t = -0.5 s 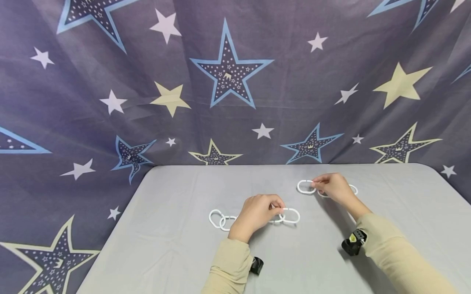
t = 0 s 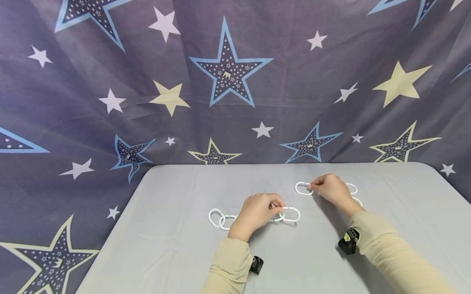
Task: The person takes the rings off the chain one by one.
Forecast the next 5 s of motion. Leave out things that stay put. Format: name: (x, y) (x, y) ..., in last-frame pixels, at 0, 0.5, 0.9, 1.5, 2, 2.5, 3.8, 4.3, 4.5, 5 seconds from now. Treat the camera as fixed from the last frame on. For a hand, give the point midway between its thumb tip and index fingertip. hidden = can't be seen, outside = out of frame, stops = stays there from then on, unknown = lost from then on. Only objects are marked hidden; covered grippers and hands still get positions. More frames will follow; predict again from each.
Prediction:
left hand: (279, 208) (279, 207) (279, 206) (278, 206) (277, 205) (277, 206) (266, 220) (266, 218) stops
right hand: (303, 185) (303, 187) (302, 187) (296, 196) (291, 204) (289, 208) (291, 206) (291, 206) (290, 206) (285, 205)

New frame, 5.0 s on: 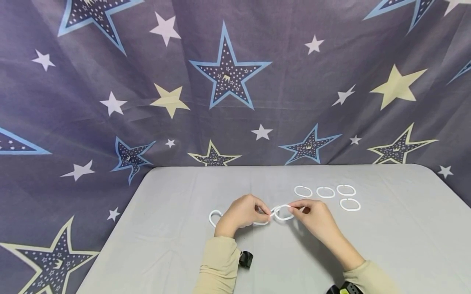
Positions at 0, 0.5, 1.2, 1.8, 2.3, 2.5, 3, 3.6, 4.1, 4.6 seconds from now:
white plastic ring: (284, 212) (281, 215) (278, 217) (301, 203) (321, 199) (324, 200) (327, 203) stops
white plastic ring chain: (224, 220) (229, 220) (230, 220) (232, 221) stops
left hand: (266, 216) (266, 214) (263, 211) (263, 210) stops
right hand: (284, 206) (278, 209) (278, 209) (304, 199) (323, 195) (326, 196) (329, 200) (331, 200) (324, 198) (311, 199)

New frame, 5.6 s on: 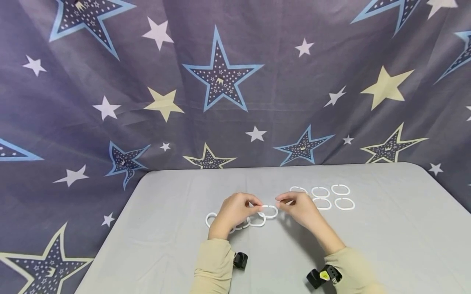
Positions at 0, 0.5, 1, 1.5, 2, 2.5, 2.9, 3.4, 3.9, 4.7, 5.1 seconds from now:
white plastic ring: (269, 212) (267, 210) (265, 209) (267, 208) (266, 207) (265, 207) (262, 208) (262, 208) (259, 211) (261, 209) (272, 207)
white plastic ring: (256, 220) (256, 219) (256, 219) (256, 217) (256, 217) (256, 217) (256, 216) (256, 215) (255, 214) (253, 212) (252, 211)
left hand: (257, 207) (256, 206) (253, 204) (248, 210) (246, 213) (246, 211) (246, 210) (246, 209) (246, 208) stops
right hand: (272, 201) (266, 206) (266, 205) (267, 204) (266, 204) (264, 202) (259, 201) (254, 201) (251, 202) (254, 201) (268, 201)

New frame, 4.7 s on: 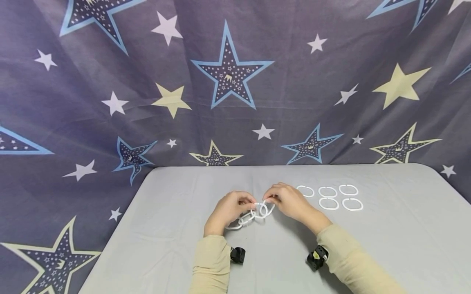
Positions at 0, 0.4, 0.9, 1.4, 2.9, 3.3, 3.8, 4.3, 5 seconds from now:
white plastic ring: (267, 208) (279, 206) (297, 205) (307, 204) stops
right hand: (260, 200) (275, 200) (296, 199) (304, 198) (297, 197) (274, 201) (260, 202) stops

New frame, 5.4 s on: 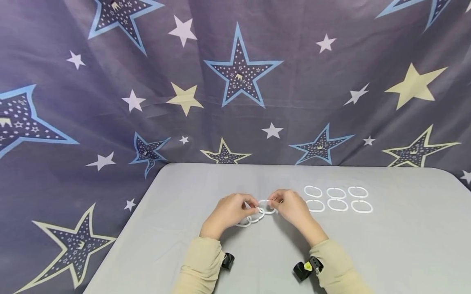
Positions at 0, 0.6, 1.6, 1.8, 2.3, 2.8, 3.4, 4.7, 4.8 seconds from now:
white plastic ring: (267, 207) (266, 206) (265, 203) (266, 203) (260, 206) (260, 207) (260, 210) (262, 217) (260, 218)
left hand: (253, 208) (249, 220) (247, 215) (246, 212) (245, 206) (244, 203) (246, 205) (247, 212) (247, 212)
right hand: (264, 201) (263, 201) (261, 196) (261, 195) (257, 197) (256, 199) (255, 200) (256, 206) (255, 207)

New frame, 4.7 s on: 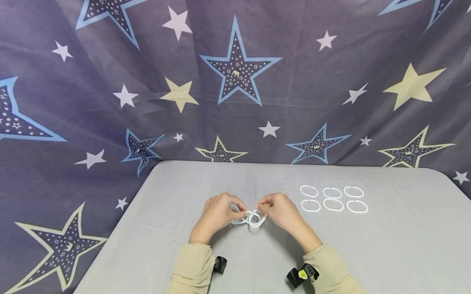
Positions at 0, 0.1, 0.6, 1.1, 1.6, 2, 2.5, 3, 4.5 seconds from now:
white plastic ring: (258, 217) (256, 218) (261, 209) (277, 194) (288, 188) (286, 189) stops
right hand: (252, 206) (251, 207) (256, 197) (274, 186) (287, 181) (286, 185) (286, 185) (284, 189) (252, 207)

